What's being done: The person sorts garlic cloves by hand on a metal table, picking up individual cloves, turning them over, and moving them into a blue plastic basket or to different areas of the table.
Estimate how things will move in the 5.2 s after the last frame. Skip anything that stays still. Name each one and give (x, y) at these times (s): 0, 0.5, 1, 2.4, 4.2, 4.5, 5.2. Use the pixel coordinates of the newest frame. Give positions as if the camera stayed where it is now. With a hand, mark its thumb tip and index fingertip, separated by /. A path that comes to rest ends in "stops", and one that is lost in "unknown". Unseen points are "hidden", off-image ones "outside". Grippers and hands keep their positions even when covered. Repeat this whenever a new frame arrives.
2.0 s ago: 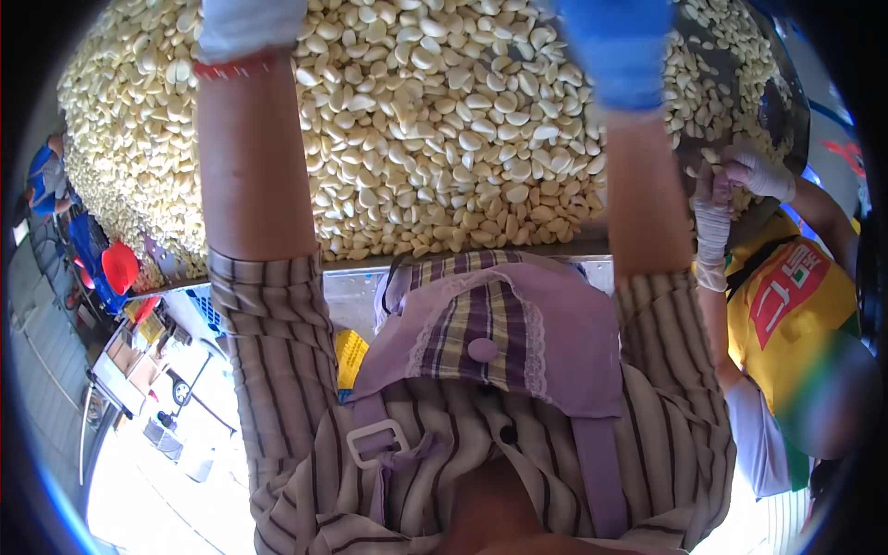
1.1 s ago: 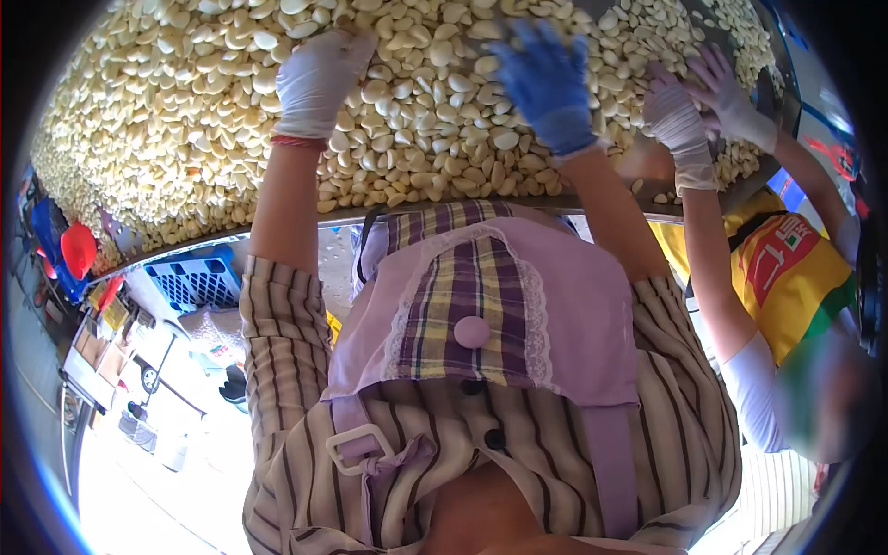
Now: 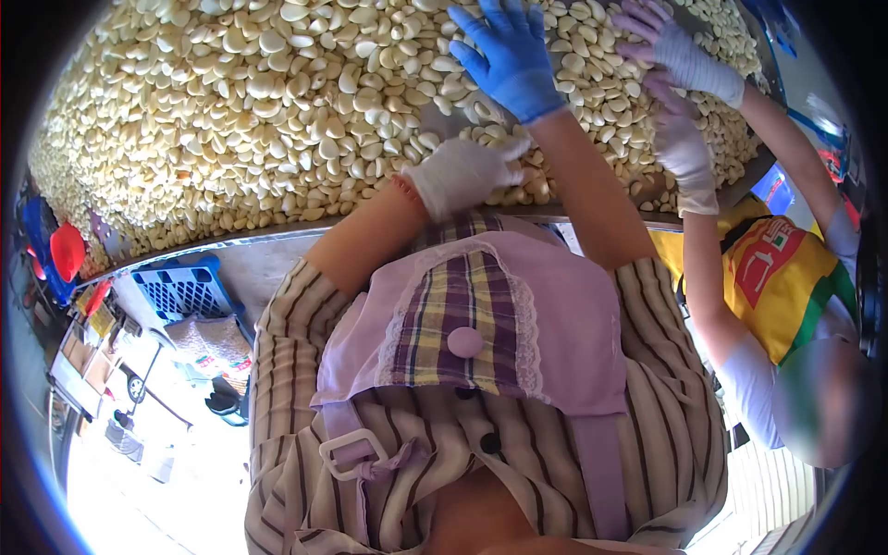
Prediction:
left hand: (491, 168)/(518, 153) (429, 60)/(414, 36) (463, 99)/(453, 67) (196, 248)/(210, 255) unknown
right hand: (474, 44)/(470, 8) (541, 19)/outside (555, 38)/(558, 16) (556, 60)/(545, 40) unknown

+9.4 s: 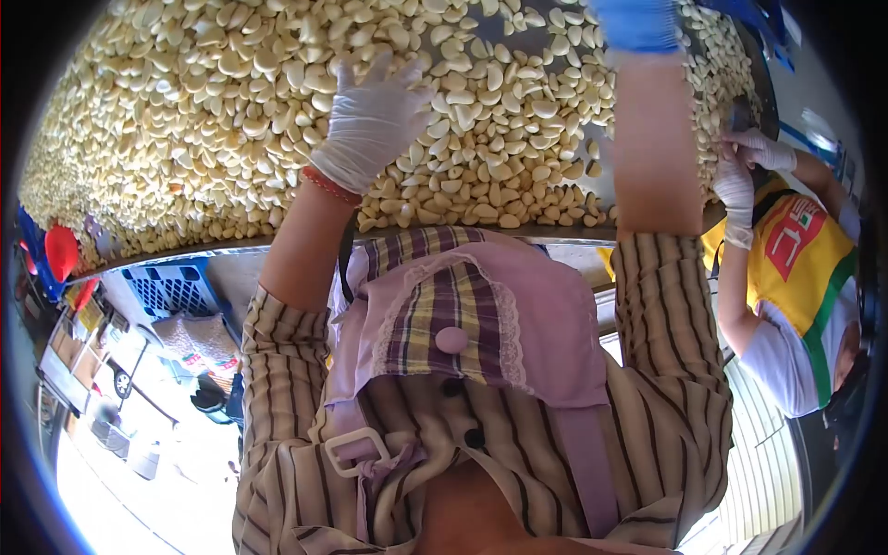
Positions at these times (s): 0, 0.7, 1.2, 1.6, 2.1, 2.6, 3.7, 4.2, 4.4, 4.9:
left hand: (429, 83)/(432, 65) (485, 70)/(479, 52) (340, 219)/(345, 213) (252, 312)/(230, 307) (307, 171)/(299, 168) (313, 165)/(299, 167) unknown
right hand: outside (527, 60)/(529, 46) (521, 61)/(530, 37) (376, 228)/(350, 202) (571, 117)/(571, 88) (315, 176)/(290, 161) (502, 106)/(500, 86) (483, 57)/(480, 36) (507, 33)/(508, 13) (530, 40)/(530, 19)

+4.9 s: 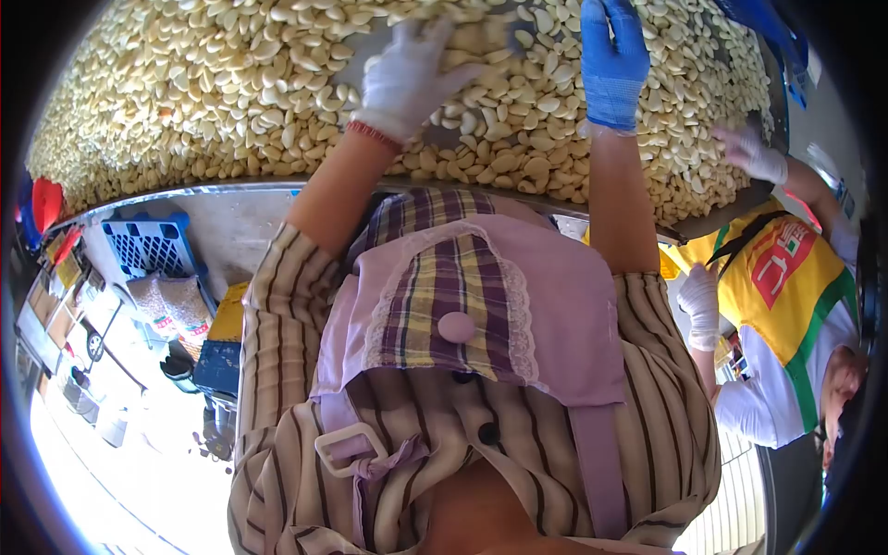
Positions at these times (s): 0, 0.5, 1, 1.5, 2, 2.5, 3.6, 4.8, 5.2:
left hand: (454, 49)/(432, 24) (329, 150)/(294, 137) (305, 115)/(284, 106) (414, 116)/(415, 110) (245, 317)/(230, 300) (419, 68)/(404, 34) (482, 99)/(481, 71) outside unknown
right hand: (592, 3)/outside (503, 137)/(501, 122) (524, 91)/(525, 77) (511, 80)/(508, 63) (465, 84)/(459, 65) (462, 106)/(446, 90) (542, 29)/outside outside unknown

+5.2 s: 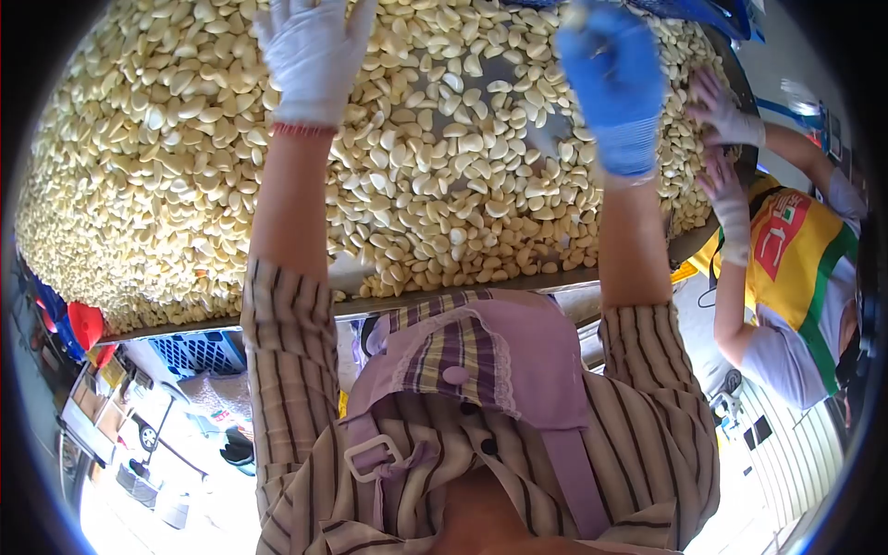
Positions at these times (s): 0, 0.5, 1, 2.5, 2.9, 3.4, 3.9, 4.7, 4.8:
peeled garlic clove: hidden hidden hidden hidden hidden hidden (523, 110) (580, 153) (559, 154)
left hand: (387, 11)/outside (532, 228)/(538, 191) (448, 155)/(436, 115) (453, 102)/(440, 89) (462, 173)/(454, 162) (381, 365)/(369, 366) (469, 162)/(448, 143) (307, 406)/(290, 401) (309, 391)/(292, 391)
right hand: (548, 21)/(559, 4) (481, 86)/(488, 42) (588, 75)/(600, 53) unknown

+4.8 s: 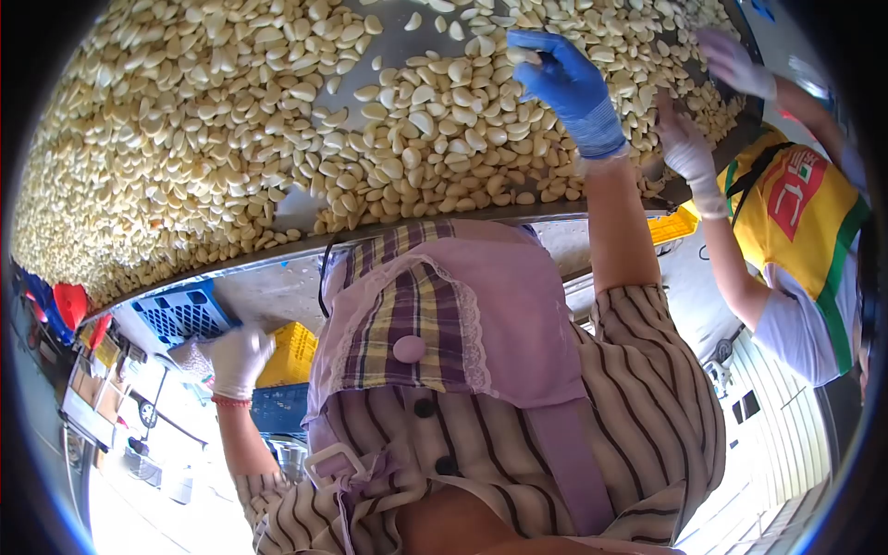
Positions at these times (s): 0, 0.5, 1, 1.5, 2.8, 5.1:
peeled garlic clove: (523, 55) (458, 114) hidden hidden hidden hidden
left hand: (267, 341)/(251, 341) (454, 111)/(445, 118) (447, 207)/(434, 204) (272, 181)/(268, 171) (363, 187)/(351, 169) unknown
right hand: (519, 71)/(511, 41) (465, 137)/(446, 97) (495, 128)/(469, 128) (412, 120)/(397, 93) (447, 75)/(428, 45) unknown

